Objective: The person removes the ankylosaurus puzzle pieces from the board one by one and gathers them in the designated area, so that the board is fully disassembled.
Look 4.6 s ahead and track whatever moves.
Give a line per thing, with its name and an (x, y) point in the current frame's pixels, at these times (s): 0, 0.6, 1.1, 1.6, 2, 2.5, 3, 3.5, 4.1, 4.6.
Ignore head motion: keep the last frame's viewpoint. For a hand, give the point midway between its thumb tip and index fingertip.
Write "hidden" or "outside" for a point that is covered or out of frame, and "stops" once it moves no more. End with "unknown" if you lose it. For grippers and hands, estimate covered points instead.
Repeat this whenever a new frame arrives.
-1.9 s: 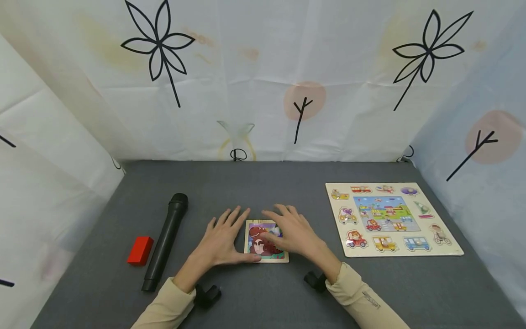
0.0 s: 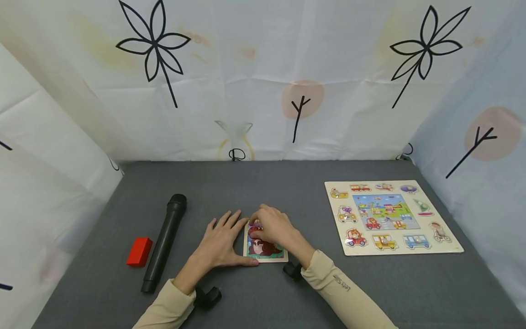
pink puzzle piece with red dinosaur patch: (254, 228) (254, 228) (254, 228) (254, 228) (255, 226) (255, 227) (262, 219) (279, 210) (288, 209) (288, 210)
right hand: (248, 231) (248, 232) (248, 232) (246, 231) (248, 231) (248, 230) (258, 220) (276, 211) (284, 210) (285, 210)

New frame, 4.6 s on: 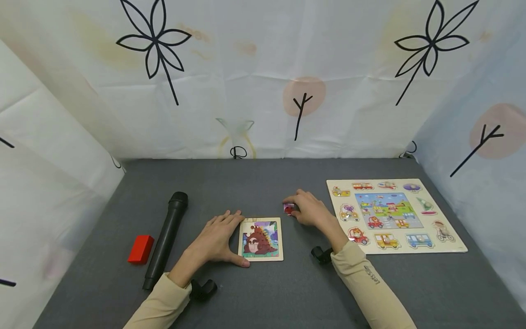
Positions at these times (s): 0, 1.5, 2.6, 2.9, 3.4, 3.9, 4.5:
right hand: (286, 208) (251, 228) (251, 234) (251, 230) (255, 229) (254, 229) (259, 223)

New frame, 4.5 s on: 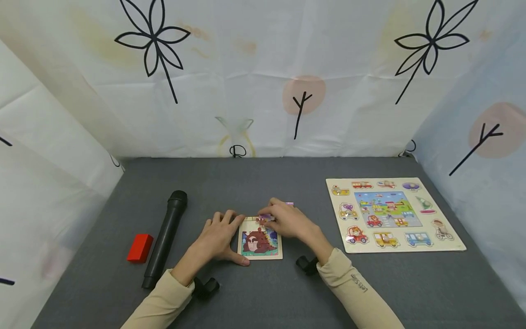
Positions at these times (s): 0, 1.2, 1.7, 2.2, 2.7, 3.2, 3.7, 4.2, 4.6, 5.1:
purple and red puzzle piece: (266, 218) (303, 206) stops
right hand: (259, 222) (299, 207) (300, 207) (290, 210) (270, 222) (266, 232) stops

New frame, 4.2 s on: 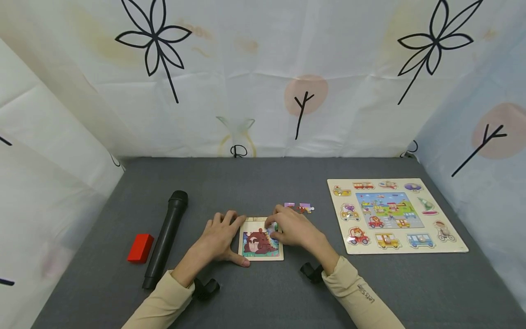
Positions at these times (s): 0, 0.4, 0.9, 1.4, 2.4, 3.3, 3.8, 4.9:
purple, white and green puzzle piece: (273, 227) (273, 225) (273, 223) (274, 224) (272, 224) (277, 223) (283, 220) (320, 208)
right hand: (266, 234) (266, 230) (266, 230) (268, 231) (268, 227) (272, 223) (278, 220) (318, 208)

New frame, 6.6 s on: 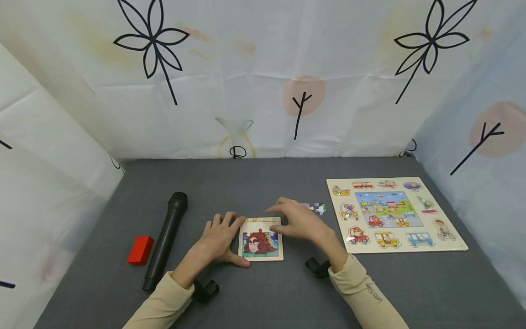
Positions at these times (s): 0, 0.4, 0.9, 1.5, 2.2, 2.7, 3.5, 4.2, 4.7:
blue puzzle piece with dinosaur face: (250, 239) (250, 239) (250, 239) (249, 237) (249, 238) (261, 230) (289, 222) (290, 221) hidden
right hand: (267, 223) (248, 234) (244, 245) (243, 243) (242, 239) (256, 231) (284, 222) (284, 223) (269, 227)

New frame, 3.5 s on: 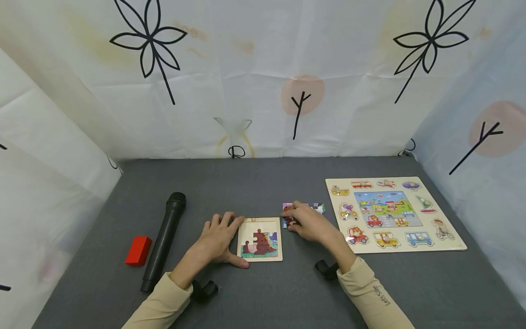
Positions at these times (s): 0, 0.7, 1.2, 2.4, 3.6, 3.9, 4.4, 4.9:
dark red dinosaur body puzzle piece: (260, 239) (260, 239) (260, 239) (260, 236) (266, 232) (283, 223) (302, 221) (305, 222)
right hand: (283, 222) (283, 223) (268, 228) (254, 244) (263, 232) (280, 223) (299, 222) (302, 223)

